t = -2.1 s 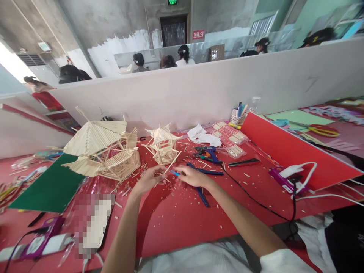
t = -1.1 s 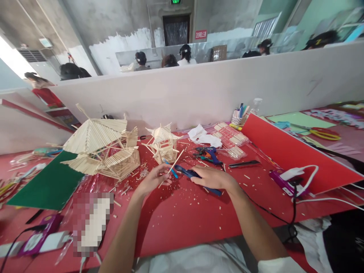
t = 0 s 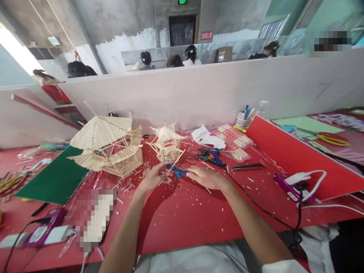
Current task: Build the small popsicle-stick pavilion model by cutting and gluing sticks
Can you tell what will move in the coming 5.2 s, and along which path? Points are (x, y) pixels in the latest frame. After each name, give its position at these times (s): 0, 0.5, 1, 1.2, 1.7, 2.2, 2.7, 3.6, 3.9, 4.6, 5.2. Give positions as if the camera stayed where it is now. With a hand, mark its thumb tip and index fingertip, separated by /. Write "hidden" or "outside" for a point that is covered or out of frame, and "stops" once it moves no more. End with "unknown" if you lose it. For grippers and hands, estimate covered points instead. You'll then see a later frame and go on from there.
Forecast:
thin wooden stick: (175, 162) (173, 163) (174, 166) (174, 167) (174, 166) (178, 167) (172, 166) (169, 172) (172, 167) (178, 160) (177, 160)
dark blue cutting pliers: (183, 172) (182, 172) (179, 176) (179, 177) (178, 179) (179, 178) (195, 174) stops
left hand: (172, 174)/(173, 163) (171, 174)/(172, 165) (169, 178)/(174, 167) (168, 179)/(174, 167) (168, 181)/(178, 172) (168, 181)/(178, 174) (162, 179)/(172, 172) (171, 176)/(173, 166) (173, 173)/(173, 168) (169, 164)/(169, 166) (167, 165)/(169, 165)
right hand: (187, 174)/(179, 172) (185, 174)/(180, 173) (183, 177)/(185, 181) (184, 179)/(186, 181) (182, 181)/(185, 180) (183, 181)/(185, 180) (196, 178)/(203, 171) (173, 171)/(172, 170) (174, 167)/(176, 167) (187, 156)/(190, 157) (187, 156)/(189, 157)

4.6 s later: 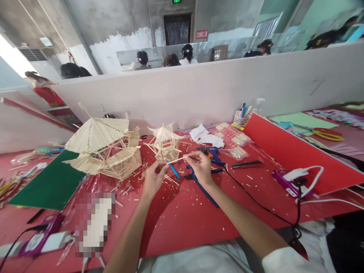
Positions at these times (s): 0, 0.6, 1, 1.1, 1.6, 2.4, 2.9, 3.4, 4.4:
thin wooden stick: (177, 160) (176, 160) (175, 161) (174, 160) (175, 161) (170, 158) (167, 154) stops
left hand: (168, 165)/(168, 167) (165, 166)/(168, 165) (164, 166)/(165, 165) (163, 166)/(164, 165) (165, 166)/(165, 166) (163, 161)/(162, 164) (166, 155)/(168, 158) stops
right hand: (186, 157)/(189, 157) (186, 157)/(188, 157) (186, 158)/(188, 158) (185, 159)/(188, 159) (186, 159)/(190, 159) (180, 156)/(187, 159) (175, 151)/(183, 156) (173, 148)/(180, 153) (173, 148)/(180, 154)

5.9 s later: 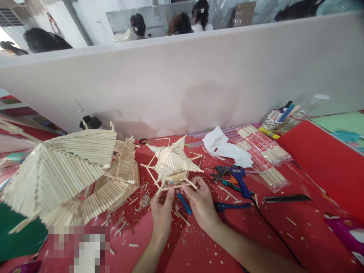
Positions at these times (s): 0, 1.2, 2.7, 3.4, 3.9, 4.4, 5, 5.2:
thin wooden stick: (174, 187) (173, 185) (180, 207) (165, 199) (166, 198) (168, 197) stops
blue hot glue gun: (235, 174) (235, 174) (230, 173) (244, 162) (219, 192) (200, 201) (193, 202) (193, 203)
left hand: (173, 188)/(175, 189) (173, 188)/(176, 188) (181, 203)/(181, 209) (170, 197)/(165, 201) (169, 195)/(167, 197) (169, 195)/(169, 191) (169, 193)/(172, 192) (170, 193)/(172, 191)
right hand: (184, 185)/(193, 187) (184, 184)/(192, 185) (230, 185)/(233, 188) (250, 182)/(245, 183) (220, 228)/(217, 223) (190, 215)/(194, 219) (185, 210)/(192, 215) (185, 209)/(193, 216)

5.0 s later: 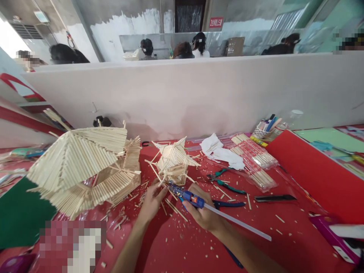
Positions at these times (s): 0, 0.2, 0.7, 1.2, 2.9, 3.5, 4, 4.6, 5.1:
thin wooden stick: (169, 192) (170, 191) (170, 191) (170, 190) (173, 204) (176, 191) (180, 207) (171, 208) (173, 206)
blue hot glue gun: (191, 198) (191, 196) (192, 193) (203, 201) (207, 193) (210, 192) (204, 196) (209, 192) (215, 192)
left hand: (170, 186)/(172, 186) (170, 186)/(172, 185) (170, 186)/(171, 184) (167, 184)/(169, 189) (176, 200)/(176, 205) (177, 190)/(177, 195) (185, 202)/(179, 213) (177, 201)/(166, 212) (178, 200)/(169, 211)
right hand: (184, 199)/(191, 205) (184, 198)/(191, 205) (185, 200)/(185, 202) (203, 205)/(200, 201) (203, 197)/(209, 214) (205, 195)/(203, 203) (196, 198)/(196, 201) (205, 192)/(200, 205) (215, 194)/(204, 206)

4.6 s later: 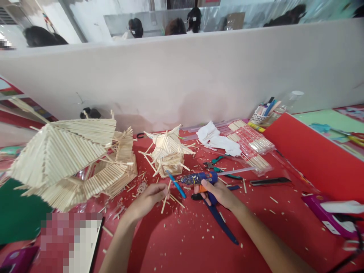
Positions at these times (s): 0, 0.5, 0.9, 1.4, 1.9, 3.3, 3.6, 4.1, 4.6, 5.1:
thin wooden stick: (167, 196) (168, 195) (173, 179) (175, 179) (174, 179) (172, 173) (172, 171) stops
blue hot glue gun: (202, 179) (208, 178) (216, 177) (220, 189) hidden (220, 184) stops
left hand: (171, 190)/(162, 201) (172, 189)/(164, 200) (171, 177)/(174, 182) (172, 181)/(175, 181) (172, 181)/(174, 181) (169, 174)/(173, 174) stops
right hand: (200, 180)/(196, 193) (209, 181)/(200, 193) (212, 180)/(210, 189) (216, 191)/(215, 197) unknown

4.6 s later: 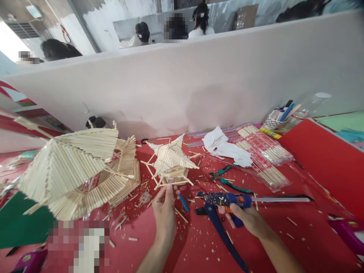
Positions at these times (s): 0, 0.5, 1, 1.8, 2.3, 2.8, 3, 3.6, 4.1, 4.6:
blue hot glue gun: (227, 200) (227, 200) (227, 200) (228, 201) (227, 200) (227, 201) (227, 201) (230, 200) (235, 186) (229, 188)
left hand: (171, 185)/(174, 184) (171, 186)/(175, 186) (172, 185)/(174, 185) (172, 185)/(175, 186) (173, 185)/(176, 186) (175, 184)/(177, 186) (174, 184)/(176, 186) (178, 189)/(179, 187) (173, 240)/(179, 234) (86, 268)/(96, 246)
right hand: (227, 203)/(222, 214) (227, 203)/(222, 214) (227, 204)/(222, 214) (228, 204)/(222, 214) (228, 204)/(221, 214) (227, 205)/(221, 214) (227, 205)/(220, 214) (231, 201)/(222, 212) (225, 203)/(230, 205) (221, 204)/(229, 206)

